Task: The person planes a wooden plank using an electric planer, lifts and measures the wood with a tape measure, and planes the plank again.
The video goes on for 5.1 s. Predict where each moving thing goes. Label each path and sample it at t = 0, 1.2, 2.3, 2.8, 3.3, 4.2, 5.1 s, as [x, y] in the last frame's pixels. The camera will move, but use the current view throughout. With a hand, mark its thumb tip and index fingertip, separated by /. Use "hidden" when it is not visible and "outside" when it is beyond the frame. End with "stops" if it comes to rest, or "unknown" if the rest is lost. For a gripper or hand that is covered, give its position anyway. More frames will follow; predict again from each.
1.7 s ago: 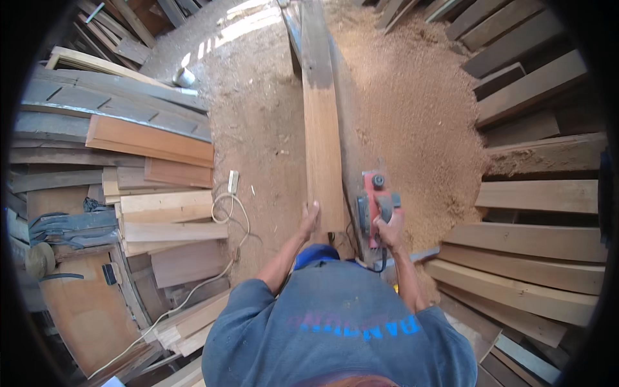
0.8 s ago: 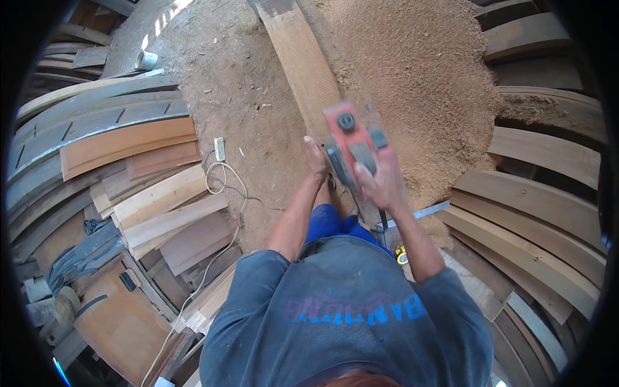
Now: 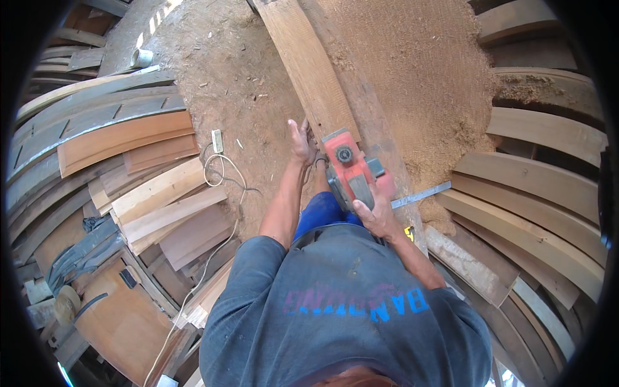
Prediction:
red and grey electric planer: [353, 176] [326, 83] [348, 175] [292, 45] [274, 13] [317, 108] [292, 40]
left hand: [288, 119]/[315, 113] [305, 128]/[318, 123] [286, 123]/[305, 118] [312, 128]/[318, 125] [317, 124]/[315, 120] [289, 127]/[321, 119] [292, 115]/[318, 118]
right hand: [354, 199]/[365, 164] [324, 80]/[328, 83] [352, 199]/[356, 175] [280, 32]/[292, 49] outside/[272, 9] [311, 118]/[320, 111] [282, 29]/[292, 41]

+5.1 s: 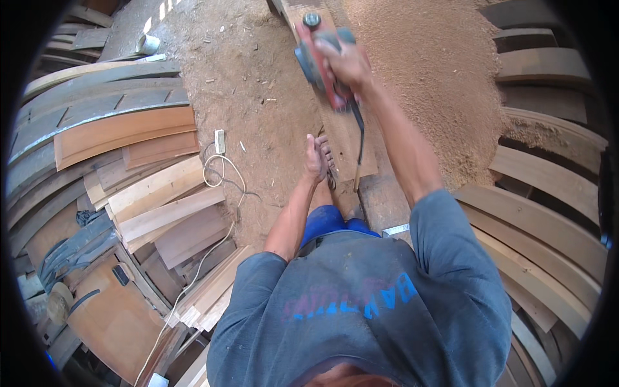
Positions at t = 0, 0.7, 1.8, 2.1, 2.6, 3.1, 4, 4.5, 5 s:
red and grey electric planer: [324, 60] [342, 104] [381, 202] [371, 140] outside [369, 119] [387, 175] stops
long wooden plank: [339, 118] [339, 118] [339, 118] [339, 118] [339, 118] [339, 118] [282, 53] [299, 0] outside
left hand: [308, 133]/[331, 136] [310, 139]/[325, 131] [312, 130]/[326, 128] [324, 134]/[334, 140] [330, 143]/[329, 144] [334, 140]/[334, 140] [282, 143]/[321, 133] [249, 83]/[322, 42] [248, 63]/[321, 14]
right hand: [317, 47]/[323, 61] [335, 108]/[347, 90] [378, 223]/[391, 190] [368, 151]/[378, 128] outside [373, 131]/[374, 137] [386, 174]/[384, 180] [400, 223]/[411, 212] [395, 216]/[408, 203]

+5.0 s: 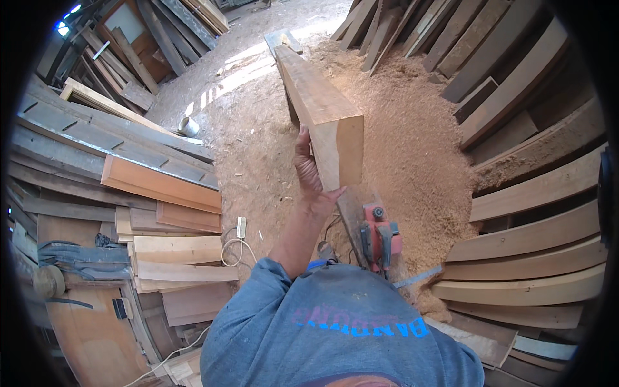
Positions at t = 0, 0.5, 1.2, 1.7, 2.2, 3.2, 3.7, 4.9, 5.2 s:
long wooden plank: [317, 102] [325, 132] [317, 144] [309, 148] [311, 147] [313, 129] [331, 135] [344, 129] [327, 145]
left hand: [297, 134]/[324, 118] [322, 170]/[338, 157] [315, 199]/[329, 194] [319, 233]/[302, 226] [319, 236]/[300, 231] [264, 200]/[245, 187] [312, 270]/[308, 269] [349, 211]/[340, 206] [364, 216]/[354, 208]
right hand: [393, 279]/[404, 270] [396, 282]/[408, 272] [407, 253]/[413, 253] [396, 254]/[398, 255] [396, 250]/[400, 258] [415, 183]/[426, 170] [431, 182]/[443, 157] [413, 197]/[409, 210] [382, 234]/[374, 236]

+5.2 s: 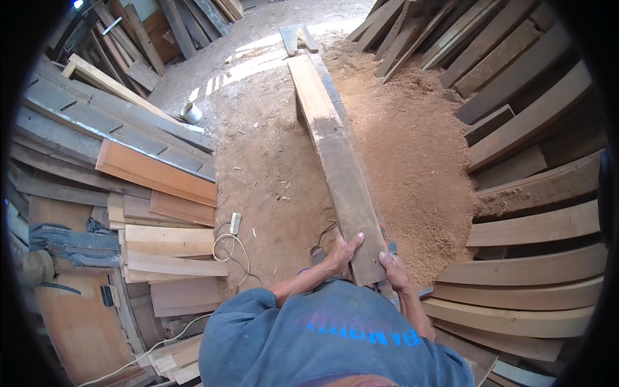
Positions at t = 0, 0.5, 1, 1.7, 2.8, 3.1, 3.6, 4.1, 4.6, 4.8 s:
red and grey electric planer: [389, 248] [389, 248] [389, 248] [376, 252] [377, 256] [386, 256] [375, 264] [346, 229] [336, 190] [340, 224]
long wooden plank: [335, 155] [331, 139] [334, 100] [347, 90] [327, 127] [328, 158] [335, 169] stops
left hand: [365, 234]/[355, 223] [322, 197]/[339, 189] [293, 156]/[350, 126] [308, 141]/[366, 113] [286, 200]/[324, 181] [330, 227]/[341, 227] [321, 229]/[334, 231] [316, 236]/[337, 237] stops
right hand: [381, 254]/[371, 254] [375, 223]/[359, 225] [398, 205]/[388, 197] [373, 262]/[380, 251] [371, 265]/[373, 260] [385, 261]/[386, 256] [377, 269]/[373, 269] [345, 234]/[349, 227] [336, 176]/[336, 188] [339, 222]/[338, 227]

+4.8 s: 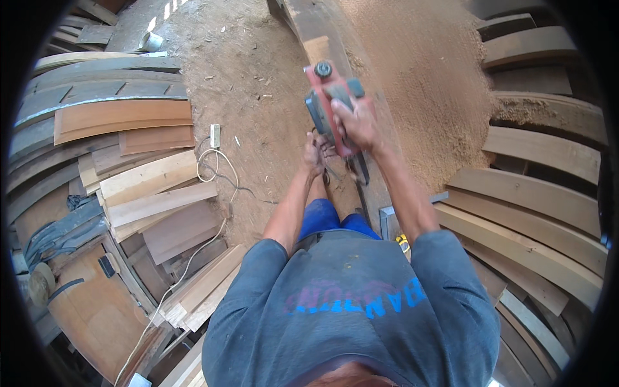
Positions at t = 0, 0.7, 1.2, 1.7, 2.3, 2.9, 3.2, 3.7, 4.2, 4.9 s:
red and grey electric planer: [336, 108] [312, 48] [318, 59] [351, 168] outside [350, 104] [368, 174] [331, 33] [371, 163] [316, 17]
left hand: [307, 131]/[332, 135] [311, 144]/[337, 149] [315, 136]/[340, 143] [311, 137]/[334, 140] [322, 140]/[337, 149] [309, 122]/[328, 126] [311, 127]/[335, 129] [326, 125]/[334, 123] [311, 120]/[333, 114] [329, 134]/[327, 129]
right hand: [334, 106]/[333, 114] [307, 30]/[313, 47] [315, 45]/[317, 56] [351, 187]/[352, 180] outside [347, 101]/[353, 106] [372, 193]/[386, 160] [322, 10]/[330, 31] [372, 177]/[379, 151] outside/[313, 14]

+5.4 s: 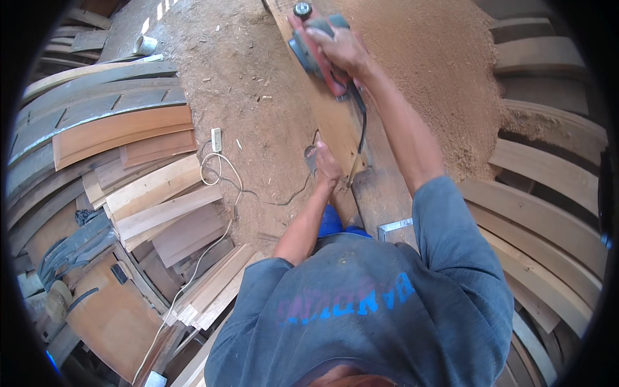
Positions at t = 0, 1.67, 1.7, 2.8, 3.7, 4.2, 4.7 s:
red and grey electric planer: [320, 51] [338, 109] [342, 124] outside [333, 128] [331, 147] outside
left hand: [321, 142]/[328, 133] [311, 142]/[330, 133] [309, 142]/[330, 133] [346, 186]/[356, 203] [310, 141]/[333, 149] [352, 214]/[358, 201] [313, 171]/[314, 165]
right hand: [310, 32]/[321, 46] [334, 107]/[333, 113] [339, 125]/[338, 128] outside [333, 128]/[335, 128] [326, 160]/[331, 153] outside

